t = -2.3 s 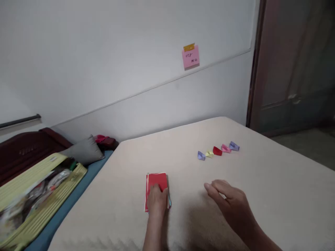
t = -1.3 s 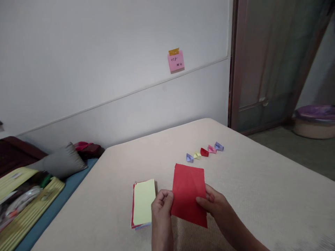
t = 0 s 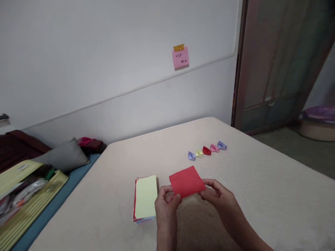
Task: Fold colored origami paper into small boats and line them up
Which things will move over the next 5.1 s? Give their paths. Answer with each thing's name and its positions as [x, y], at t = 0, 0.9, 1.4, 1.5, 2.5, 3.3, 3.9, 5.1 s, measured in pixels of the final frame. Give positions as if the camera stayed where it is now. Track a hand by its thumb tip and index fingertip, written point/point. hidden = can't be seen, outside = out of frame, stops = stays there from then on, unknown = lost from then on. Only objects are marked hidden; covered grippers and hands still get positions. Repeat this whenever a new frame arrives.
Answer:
red origami paper: [187, 182] [191, 190] [191, 194] [191, 190] [183, 187] [183, 186] [182, 187] [193, 187]
left hand: [181, 193]/[175, 191] [185, 195]/[176, 183] [182, 191]/[181, 187] [178, 189]/[179, 185] [178, 190]/[181, 197] [176, 189]/[178, 198] [174, 188]/[178, 197] [196, 201]/[195, 196]
right hand: [200, 189]/[200, 182] [200, 193]/[197, 182] [200, 189]/[197, 188] [202, 187]/[198, 187] [204, 187]/[201, 180] [198, 197]/[192, 190] [198, 197]/[192, 192] [201, 191]/[204, 181]

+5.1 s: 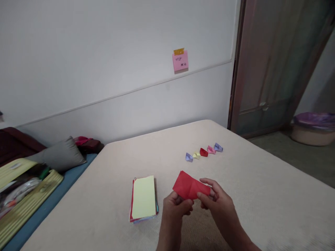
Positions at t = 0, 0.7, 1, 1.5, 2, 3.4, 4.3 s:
red origami paper: [191, 187] [189, 193] [195, 197] [195, 196] [190, 190] [194, 202] [193, 199]
left hand: [193, 200]/[192, 196] [182, 194]/[177, 186] [186, 196]/[187, 193] [187, 199]/[189, 203] [187, 195]/[187, 205] [181, 199]/[184, 198] [184, 201]/[183, 193]
right hand: [198, 191]/[201, 181] [191, 199]/[189, 195] [193, 196]/[191, 197] [193, 196]/[191, 191] [194, 196]/[190, 188] [202, 197]/[198, 199] [202, 198]/[196, 194]

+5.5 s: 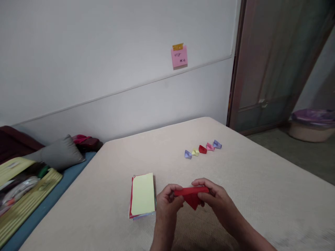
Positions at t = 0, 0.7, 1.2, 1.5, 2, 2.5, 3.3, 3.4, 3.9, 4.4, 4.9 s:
red origami paper: [192, 196] [191, 195] [188, 190] [188, 191] [189, 191] [189, 192] [189, 197] [189, 197] [184, 195] [185, 191] [192, 198]
left hand: [183, 197]/[182, 191] [181, 197]/[180, 188] [181, 189]/[182, 193] [182, 190]/[183, 194] [180, 192]/[181, 191] [182, 193]/[185, 193] [183, 191]/[182, 197] [180, 188]/[181, 196] [175, 186]/[178, 198] [187, 194]/[188, 200] [193, 204]/[195, 207]
right hand: [199, 194]/[193, 186] [197, 192]/[194, 185] [195, 187]/[193, 192] [195, 187]/[195, 193] [197, 189]/[195, 187] [195, 191]/[192, 194] [195, 191]/[199, 200] [195, 192]/[201, 200] [193, 191]/[201, 201] [194, 191]/[202, 201] [195, 195]/[195, 202]

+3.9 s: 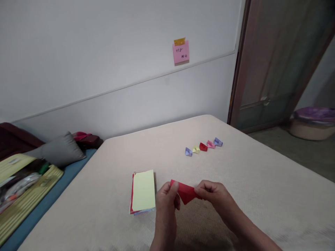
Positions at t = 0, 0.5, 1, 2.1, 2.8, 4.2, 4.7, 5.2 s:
red origami paper: [185, 192] [186, 188] [193, 194] [193, 194] [194, 193] [189, 187] [189, 187] [186, 185]
left hand: [176, 183]/[179, 194] [188, 190]/[189, 197] [194, 201]/[196, 204] [190, 193]/[190, 198] [194, 195]/[192, 198] [189, 194]/[191, 196] [189, 193]/[193, 196] [186, 189]/[187, 194]
right hand: [194, 187]/[201, 198] [195, 187]/[203, 197] [196, 192]/[196, 198] [198, 189]/[197, 192] [196, 189]/[199, 196] [197, 192]/[198, 196] [197, 192]/[200, 197] [197, 190]/[200, 193]

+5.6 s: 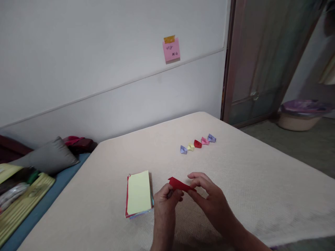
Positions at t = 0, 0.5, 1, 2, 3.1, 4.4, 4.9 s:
red origami paper: [181, 185] [181, 185] [183, 185] [185, 192] [184, 194] [184, 198] [188, 195]
left hand: [180, 189]/[183, 191] [181, 190]/[184, 193] [189, 194]/[190, 194] [179, 189]/[182, 190] [181, 190]/[172, 180] [182, 192]/[168, 177] [184, 194]/[171, 176]

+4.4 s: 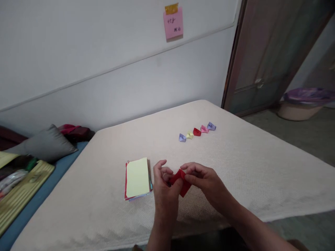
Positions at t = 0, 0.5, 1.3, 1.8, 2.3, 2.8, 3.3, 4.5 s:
red origami paper: [182, 183] [187, 179] [185, 176] [181, 174] [183, 182] [186, 187] [187, 187] [180, 178]
left hand: [181, 176]/[166, 163] [183, 179]/[170, 162] [182, 177]/[179, 176] [177, 173]/[183, 182] [177, 174]/[184, 178] [181, 176]/[186, 177] [183, 180]/[184, 182] [177, 174]/[173, 172]
right hand: [186, 175]/[188, 178] [187, 176]/[187, 168] [183, 179]/[185, 179] [186, 185]/[177, 177] [187, 172]/[183, 169] [185, 178]/[185, 180] [186, 178]/[187, 182] [183, 173]/[185, 180]

